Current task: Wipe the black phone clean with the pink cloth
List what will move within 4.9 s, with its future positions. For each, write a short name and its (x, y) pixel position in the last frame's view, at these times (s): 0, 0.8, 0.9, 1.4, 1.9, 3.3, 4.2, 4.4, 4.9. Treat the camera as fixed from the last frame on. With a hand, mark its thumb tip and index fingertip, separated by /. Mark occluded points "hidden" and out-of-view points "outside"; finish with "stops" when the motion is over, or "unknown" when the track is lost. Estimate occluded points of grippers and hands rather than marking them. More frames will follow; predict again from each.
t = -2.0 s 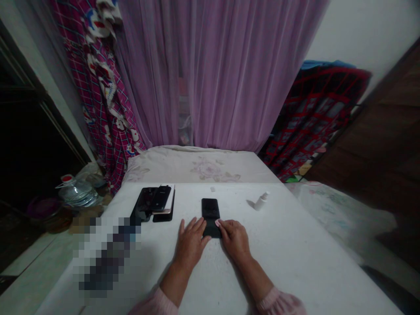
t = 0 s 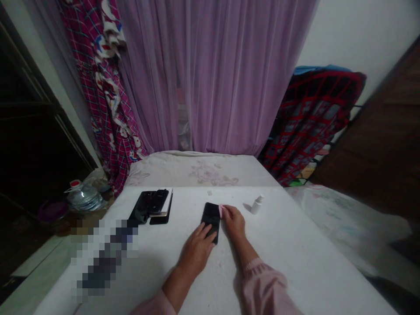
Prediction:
small pink cloth: (222, 211) (216, 206) (216, 208) (215, 212) (214, 213) (213, 213) (213, 209) (212, 210) (211, 212)
right hand: (224, 209)/(221, 207) (218, 206)/(215, 204) (217, 206)/(215, 204) (216, 213)/(214, 211) (217, 214)/(212, 211) (213, 212)/(210, 211) (211, 207)/(210, 208) (212, 210)/(209, 208) (212, 212)/(209, 211)

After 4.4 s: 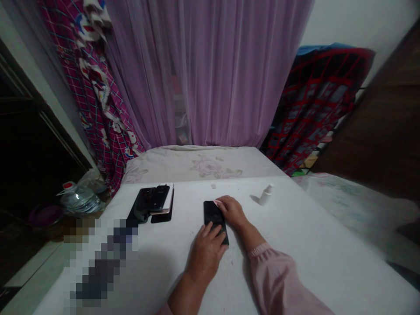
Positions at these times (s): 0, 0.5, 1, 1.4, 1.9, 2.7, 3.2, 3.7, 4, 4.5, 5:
small pink cloth: (217, 203) (217, 205) (215, 206) (214, 203) (216, 212) (213, 205) (210, 212) (209, 204) (212, 212) (215, 210) (218, 209)
left hand: (224, 245)/(227, 233) (224, 246)/(227, 233) (225, 246)/(227, 233) (225, 246)/(227, 233) (226, 245)/(227, 233) (226, 245)/(227, 233) (225, 245)/(227, 232) (226, 246)/(228, 233) (226, 247)/(228, 234) (212, 227)/(215, 219) (218, 212)/(218, 207)
right hand: (217, 202)/(214, 201) (218, 205)/(214, 204) (217, 206)/(213, 207) (215, 202)/(212, 203) (217, 211)/(214, 212) (214, 204)/(211, 204) (211, 211)/(207, 211) (211, 204)/(207, 204) (212, 212)/(208, 211) (228, 211)/(228, 203) (217, 239)/(225, 213)

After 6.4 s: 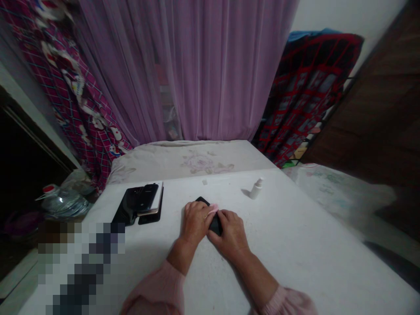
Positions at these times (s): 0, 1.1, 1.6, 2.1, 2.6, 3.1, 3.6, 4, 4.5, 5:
black phone: (211, 217) (211, 217) (211, 217) (211, 217) (216, 215) (205, 211) (200, 214) (195, 214) (199, 220) (202, 222)
small pink cloth: (213, 209) (204, 204) (209, 209) (194, 201) (207, 205) (199, 207) (193, 207) (189, 208) (187, 210) (195, 215)
left hand: (213, 211)/(216, 207) (206, 207)/(207, 202) (210, 210)/(213, 204) (195, 203)/(198, 198) (208, 209)/(211, 203) (199, 209)/(202, 203) (192, 210)/(197, 203) (189, 209)/(193, 202) (190, 209)/(191, 207) (196, 217)/(198, 213)
right hand: (211, 230)/(214, 212) (212, 230)/(217, 211) (212, 229)/(217, 211) (213, 232)/(216, 211) (219, 227)/(222, 207) (212, 221)/(208, 203) (207, 223)/(204, 203) (205, 224)/(202, 204) (204, 230)/(203, 212) (208, 233)/(202, 214)

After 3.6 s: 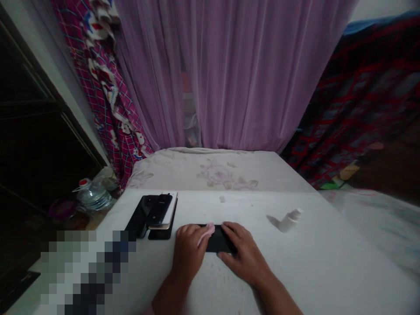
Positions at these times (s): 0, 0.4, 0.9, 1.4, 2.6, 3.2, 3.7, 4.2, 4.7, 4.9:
black phone: (215, 239) (209, 238) (213, 246) (217, 250) (216, 242) (216, 239) stops
small pink cloth: (208, 231) (203, 230) (201, 232) (210, 241) (196, 229) (201, 227) (220, 233) (198, 223) (221, 233) (210, 227)
left hand: (207, 233)/(212, 226) (203, 232)/(208, 224) (204, 233)/(206, 229) (210, 245)/(213, 239) (198, 230)/(200, 225) (202, 229)/(204, 223) (220, 236)/(222, 227) (198, 225)/(200, 219) (219, 238)/(224, 231) (209, 232)/(214, 227)
right hand: (223, 252)/(220, 227) (219, 253)/(218, 228) (218, 261)/(219, 237) (223, 267)/(218, 240) (225, 256)/(223, 232) stops

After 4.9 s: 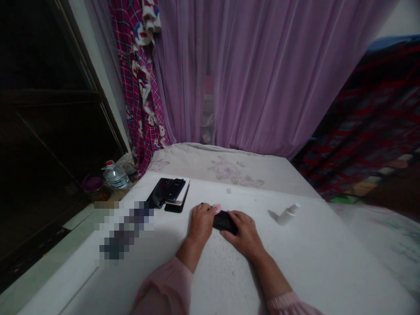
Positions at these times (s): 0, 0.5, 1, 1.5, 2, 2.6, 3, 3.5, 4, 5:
small pink cloth: (217, 208) (222, 212) (206, 203) (225, 216) (207, 205) (219, 212) (205, 204) (222, 215) (208, 206) (209, 208)
left hand: (215, 212)/(219, 208) (219, 216)/(224, 214) (204, 207)/(208, 205) (221, 222)/(227, 218) (204, 209)/(208, 206) (217, 217)/(222, 215) (203, 208)/(207, 205) (220, 220)/(225, 218) (206, 211)/(209, 208) (206, 214)/(211, 210)

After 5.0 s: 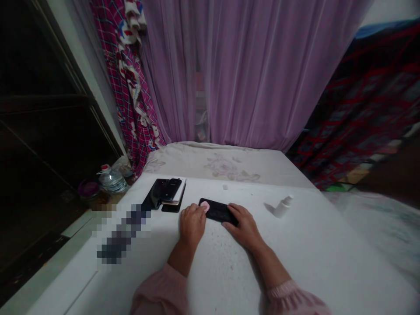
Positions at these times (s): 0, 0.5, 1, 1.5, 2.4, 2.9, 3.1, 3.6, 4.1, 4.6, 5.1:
small pink cloth: (205, 207) (217, 211) (214, 209) (199, 202) (201, 201) (219, 210) (205, 203) (217, 208) (200, 199) (218, 206) (201, 199)
left hand: (202, 212)/(207, 208) (213, 216)/(219, 214) (210, 213)/(216, 210) (197, 206)/(202, 203) (199, 206)/(204, 204) (215, 214)/(221, 212) (203, 207)/(208, 204) (214, 210)/(219, 209) (198, 203)/(202, 199) (215, 209)/(219, 208) (200, 202)/(204, 199)

